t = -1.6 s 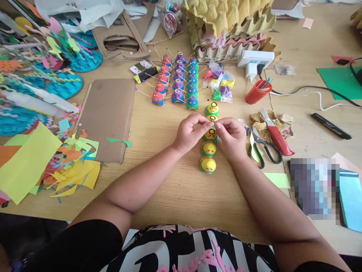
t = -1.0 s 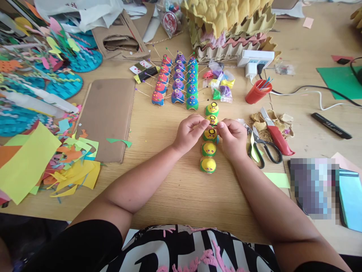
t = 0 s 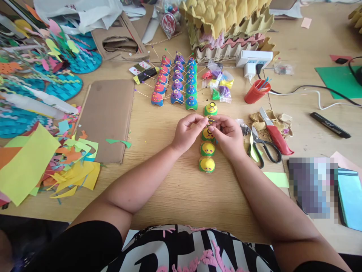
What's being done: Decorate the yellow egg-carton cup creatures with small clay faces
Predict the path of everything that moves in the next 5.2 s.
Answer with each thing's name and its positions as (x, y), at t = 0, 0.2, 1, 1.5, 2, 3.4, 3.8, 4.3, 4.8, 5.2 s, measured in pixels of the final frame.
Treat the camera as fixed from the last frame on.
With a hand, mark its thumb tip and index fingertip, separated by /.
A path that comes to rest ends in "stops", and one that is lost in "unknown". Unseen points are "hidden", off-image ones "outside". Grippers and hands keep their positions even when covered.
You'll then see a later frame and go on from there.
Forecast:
thin black clay strand: (210, 122) (211, 122) (211, 120) (212, 120) (209, 118) (212, 119) (210, 119) (211, 117) (212, 121) (213, 133)
left hand: (209, 118)/(207, 125) (211, 119)/(207, 126) (207, 116)/(209, 123) (211, 120)/(211, 120) (206, 114)/(206, 116) (209, 118)/(209, 114) (205, 114)/(209, 114) (208, 115)/(205, 114) (211, 119)/(205, 118) (212, 132)/(207, 130)
right hand: (207, 128)/(210, 119) (210, 125)/(211, 122) (216, 121)/(216, 126) (214, 122)/(211, 131) (209, 126)/(210, 124) (219, 118)/(218, 126) (219, 117)/(214, 122) (216, 117)/(218, 122) (214, 121)/(218, 126) (212, 135)/(218, 135)

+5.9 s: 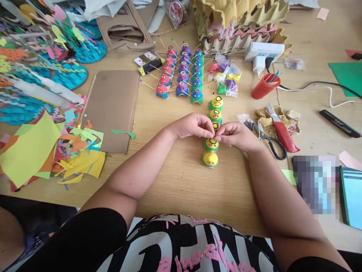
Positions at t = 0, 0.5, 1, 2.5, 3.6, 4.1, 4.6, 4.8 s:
left hand: (215, 139)/(213, 135) (216, 140)/(213, 136) (215, 139)/(214, 135) (220, 136)/(212, 141) (214, 143)/(206, 138) (215, 142)/(204, 140) (217, 139)/(203, 138) (211, 150)/(199, 140)
right hand: (213, 142)/(217, 139) (213, 141)/(216, 139) (213, 143)/(216, 137) (222, 126)/(220, 138) (211, 143)/(222, 142) (212, 139)/(223, 144) (211, 142)/(225, 144) (215, 133)/(224, 145)

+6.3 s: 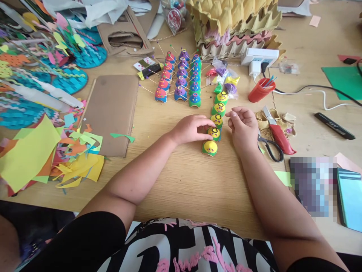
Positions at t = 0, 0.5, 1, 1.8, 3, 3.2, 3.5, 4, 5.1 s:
small black clay piece: (232, 110) (231, 111) (223, 116) (221, 119) (221, 118) (226, 114) (227, 112) (217, 120) (220, 116)
left hand: (212, 139)/(215, 128) (212, 138)/(215, 126) (214, 137)/(213, 128) (213, 135)/(212, 126) (214, 134)/(212, 124) (211, 123)/(212, 119) (211, 122)/(214, 119) (217, 124)/(219, 117) (213, 120)/(218, 116)
right hand: (230, 110)/(234, 110) (232, 108)/(232, 112) (222, 115)/(224, 119) (221, 121)/(221, 123) (219, 116)/(221, 121) (226, 113)/(226, 113) (226, 114)/(228, 111) (216, 120)/(218, 127) (223, 116)/(218, 123)

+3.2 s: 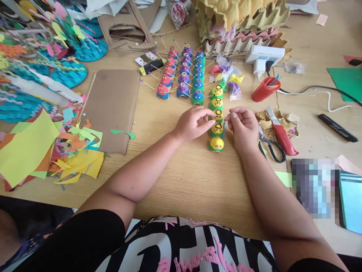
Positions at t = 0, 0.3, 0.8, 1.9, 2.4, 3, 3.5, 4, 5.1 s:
small black clay piece: (230, 113) (231, 111) (221, 119) (224, 115) (224, 117) (221, 114) (224, 122) (219, 116) (222, 117)
left hand: (214, 121)/(215, 118) (214, 120)/(217, 117) (221, 123)/(223, 116) (216, 118)/(222, 114) (214, 117)/(220, 113) (216, 118)/(221, 115) (224, 126)/(225, 121) (220, 117)/(217, 117) (218, 117)/(220, 114)
right hand: (230, 111)/(229, 112) (230, 112)/(232, 110) (220, 118)/(221, 126) (227, 114)/(222, 122) (228, 115)/(225, 121) (238, 108)/(227, 127) (224, 120)/(225, 135) (218, 121)/(217, 115) (228, 114)/(223, 125)

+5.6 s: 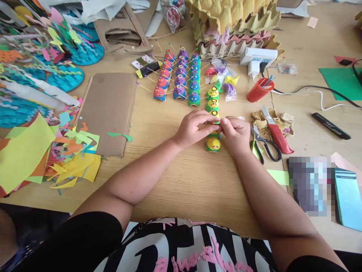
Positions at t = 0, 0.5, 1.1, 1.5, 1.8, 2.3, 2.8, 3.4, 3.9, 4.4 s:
left hand: (219, 127)/(219, 122) (216, 119)/(213, 119) (221, 136)/(221, 118) (218, 125)/(218, 122) (217, 120)/(214, 120) (217, 121)/(217, 116) (217, 123)/(219, 119) (216, 119)/(216, 118) (217, 124)/(217, 122) (218, 122)/(217, 119)
right hand: (220, 118)/(218, 133) (215, 122)/(215, 113) (218, 117)/(220, 128) (218, 119)/(220, 132) (223, 120)/(216, 119) (221, 117)/(220, 121) (216, 119)/(218, 127) (215, 123)/(215, 113) (218, 119)/(219, 125) (219, 118)/(222, 125)

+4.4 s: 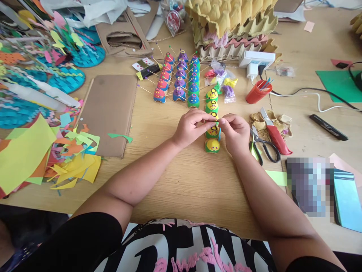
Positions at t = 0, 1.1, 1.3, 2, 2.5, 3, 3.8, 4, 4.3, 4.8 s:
left hand: (217, 123)/(216, 121) (217, 124)/(216, 116) (215, 121)/(216, 119) (214, 120)/(212, 119) (215, 125)/(215, 113) (214, 119)/(213, 117) (217, 122)/(216, 116) (215, 120)/(215, 116) stops
right hand: (218, 119)/(221, 127) (218, 119)/(219, 123) (216, 120)/(216, 125) (216, 120)/(215, 120) (218, 119)/(215, 123) (223, 116)/(212, 119) (216, 120)/(217, 122) (218, 119)/(219, 123) (219, 118)/(220, 123) (216, 122)/(217, 115)

